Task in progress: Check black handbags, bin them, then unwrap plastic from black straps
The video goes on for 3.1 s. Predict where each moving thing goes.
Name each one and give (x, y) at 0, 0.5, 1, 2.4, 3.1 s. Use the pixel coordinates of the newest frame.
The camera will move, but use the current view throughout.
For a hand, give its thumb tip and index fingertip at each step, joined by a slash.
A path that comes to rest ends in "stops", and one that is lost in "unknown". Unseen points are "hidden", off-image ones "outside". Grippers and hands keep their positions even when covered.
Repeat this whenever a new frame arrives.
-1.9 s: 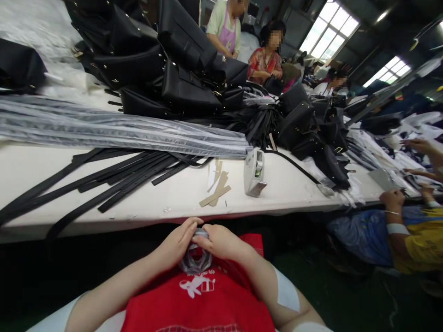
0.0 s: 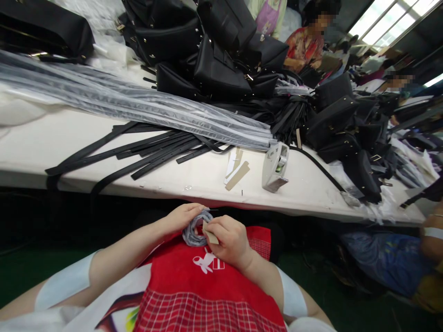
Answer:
black strap in plastic sleeve: (197, 229) (198, 232) (209, 239) (225, 224) (233, 215)
cardboard strip: (212, 237) (211, 221) (219, 222) (241, 220) (249, 216)
left hand: (208, 207)/(210, 214) (211, 211)/(214, 216) (219, 221)/(217, 231) (229, 212)/(228, 211) (237, 209)/(234, 206)
right hand: (208, 237)/(204, 234) (209, 222)/(208, 223) (215, 209)/(214, 220) (238, 224)/(230, 210) (290, 185)/(283, 188)

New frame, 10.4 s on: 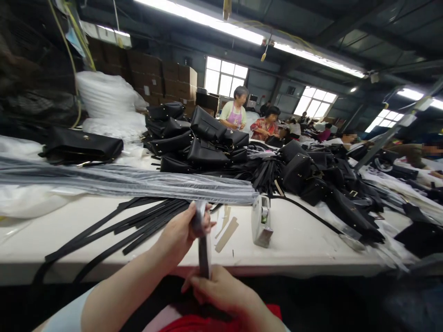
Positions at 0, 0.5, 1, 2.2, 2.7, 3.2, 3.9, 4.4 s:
black strap in plastic sleeve: (202, 231) (206, 247) (208, 223) (198, 305) (195, 301) (195, 303) (194, 303) (196, 307)
left hand: (198, 206)/(212, 215) (205, 224)/(213, 253) (214, 222)/(213, 226) (206, 274)/(204, 285) (205, 270)/(201, 281) (204, 272)/(201, 282) stops
right hand: (194, 276)/(189, 289) (227, 240)/(224, 244) (212, 255)/(203, 262) (217, 254)/(218, 252) (219, 247)/(222, 235) (218, 248)/(222, 236) (222, 246)/(223, 239) (219, 248)/(223, 239)

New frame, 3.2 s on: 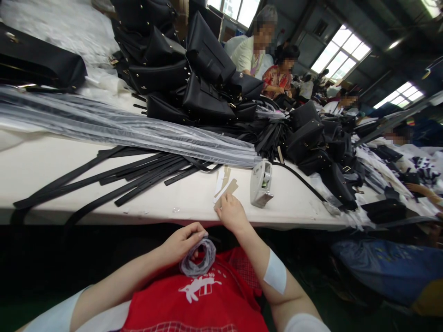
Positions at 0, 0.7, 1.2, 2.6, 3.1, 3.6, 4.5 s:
cardboard strip: (228, 192) (228, 192) (229, 192) (229, 191) (225, 193) (225, 195) (214, 246)
left hand: (207, 232)/(203, 239) (209, 233)/(204, 239) (207, 235)/(204, 239) (209, 234)/(205, 239) (204, 241)/(202, 242) (206, 237)/(202, 242) (203, 232)/(202, 234)
right hand: (217, 208)/(222, 197) (222, 206)/(223, 200) (218, 208)/(223, 200) (220, 206)/(222, 198) (218, 207)/(219, 203) (229, 200)/(227, 199) (231, 239)/(227, 242)

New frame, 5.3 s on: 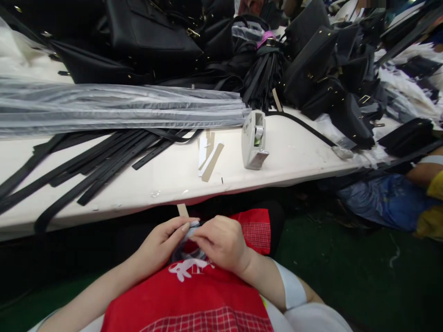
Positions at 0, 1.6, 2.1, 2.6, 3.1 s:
black strap in plastic sleeve: (190, 242) (228, 252) (194, 239) (197, 211) (199, 184)
cardboard strip: (183, 213) (233, 237) (205, 225) (201, 209) (197, 192)
piece of clear tape: hidden hidden hidden (265, 144) (223, 184)
left hand: (190, 228)/(198, 224) (235, 247)/(233, 231) (205, 217)/(205, 215) unknown
right hand: (194, 239)/(194, 239) (233, 239)/(230, 239) (217, 244)/(208, 219) (270, 142)/(263, 148) (232, 183)/(227, 189)

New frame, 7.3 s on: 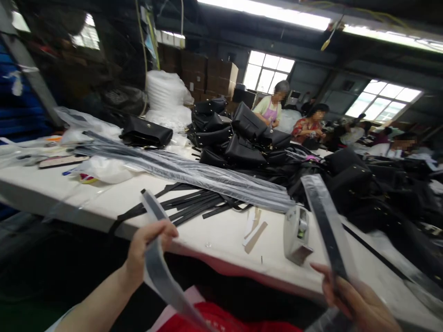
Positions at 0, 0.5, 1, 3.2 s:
black strap in plastic sleeve: (181, 304) (275, 286) (278, 275) hidden
left hand: (194, 242)/(191, 260) (254, 268)/(282, 261) (254, 253)/(252, 268) unknown
right hand: (325, 279)/(316, 288) (310, 280)/(294, 266) (317, 269)/(301, 246) unknown

